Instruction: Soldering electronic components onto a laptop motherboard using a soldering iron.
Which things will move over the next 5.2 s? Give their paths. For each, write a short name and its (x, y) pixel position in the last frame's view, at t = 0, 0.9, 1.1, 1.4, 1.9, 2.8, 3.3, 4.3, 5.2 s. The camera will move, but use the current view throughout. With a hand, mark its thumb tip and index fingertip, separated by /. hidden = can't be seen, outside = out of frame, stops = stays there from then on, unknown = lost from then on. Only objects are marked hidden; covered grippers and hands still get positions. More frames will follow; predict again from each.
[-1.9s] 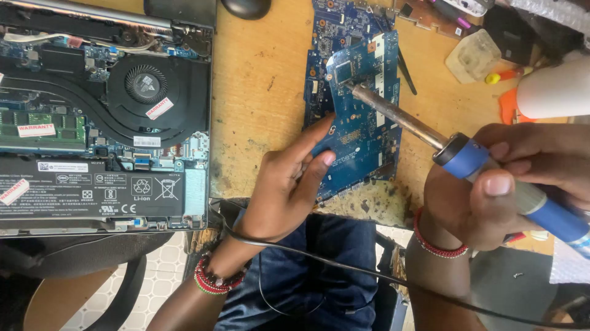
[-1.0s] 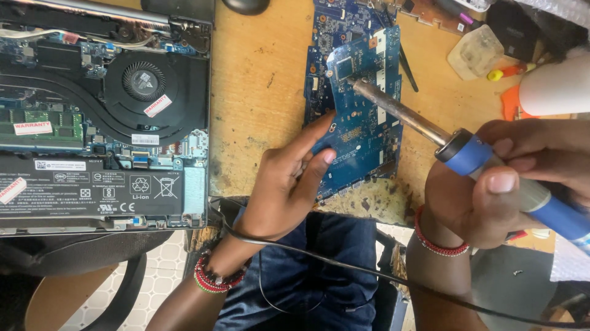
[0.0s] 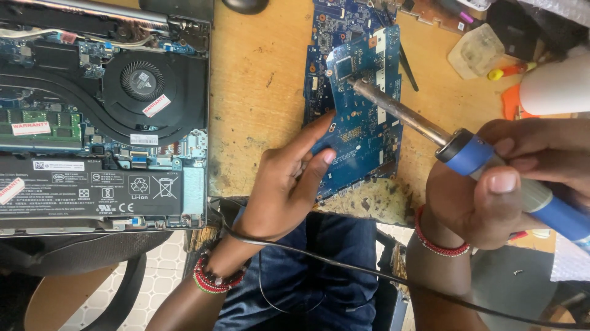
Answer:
right hand: (502, 175)/(515, 176) (499, 176)/(531, 172) (501, 177)/(523, 173) (500, 175)/(515, 178) (500, 174)/(517, 177) (499, 176)/(511, 179) (501, 176)/(515, 170) (501, 174)/(517, 180) (501, 177)/(518, 178)

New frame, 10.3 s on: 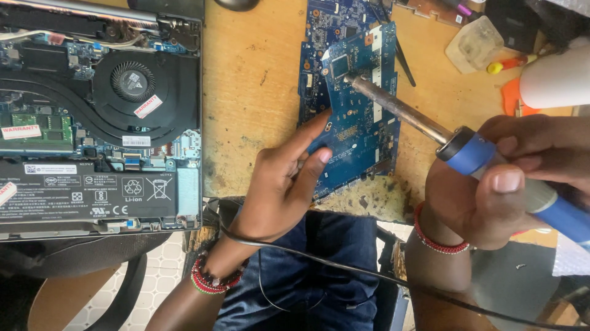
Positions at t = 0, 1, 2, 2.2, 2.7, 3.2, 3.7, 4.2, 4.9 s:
right hand: (502, 179)/(517, 179) (504, 172)/(525, 172) (505, 182)/(521, 175) (502, 179)/(529, 171) (510, 173)/(523, 172) (508, 183)/(521, 172) (506, 175)/(527, 168) (507, 176)/(529, 168) (508, 176)/(522, 172)

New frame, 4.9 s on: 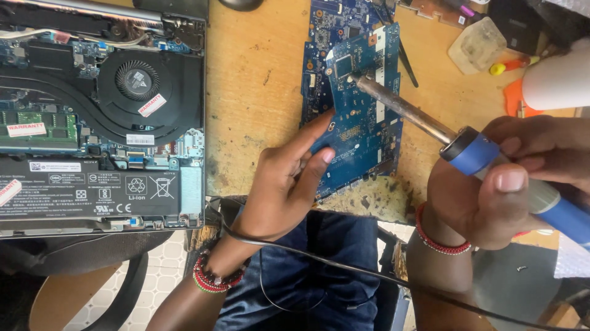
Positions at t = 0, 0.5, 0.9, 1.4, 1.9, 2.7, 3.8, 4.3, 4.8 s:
right hand: (509, 176)/(523, 171) (506, 177)/(524, 171) (507, 182)/(527, 169) (507, 178)/(525, 176) (503, 179)/(534, 175) (501, 178)/(525, 178) (499, 176)/(517, 175) (499, 186)/(517, 181) (498, 183)/(525, 177)

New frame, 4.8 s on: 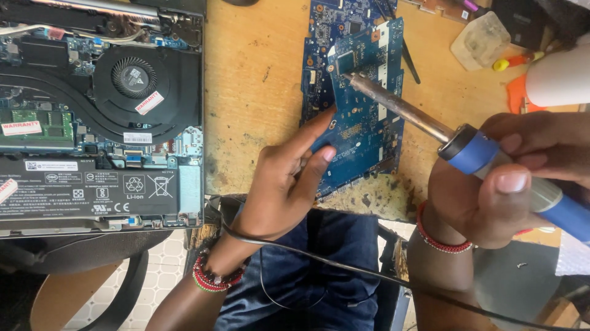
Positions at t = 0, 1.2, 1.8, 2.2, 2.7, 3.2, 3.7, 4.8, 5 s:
right hand: (505, 183)/(534, 177) (504, 180)/(535, 174) (511, 182)/(519, 175) (510, 170)/(528, 175) (512, 171)/(520, 170) stops

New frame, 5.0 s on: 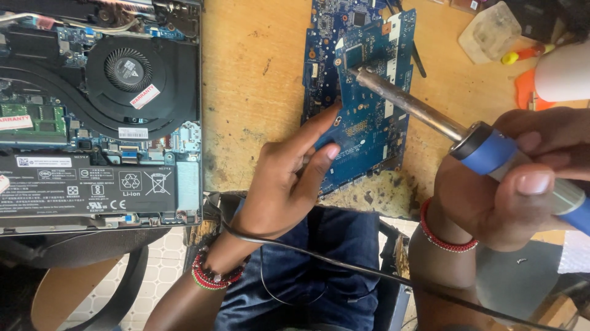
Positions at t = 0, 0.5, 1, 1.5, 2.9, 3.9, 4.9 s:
right hand: (530, 173)/(540, 173) (533, 179)/(544, 179) (518, 176)/(549, 174) (529, 177)/(544, 180) (537, 179)/(540, 179) (529, 178)/(537, 172) (530, 176)/(540, 175)

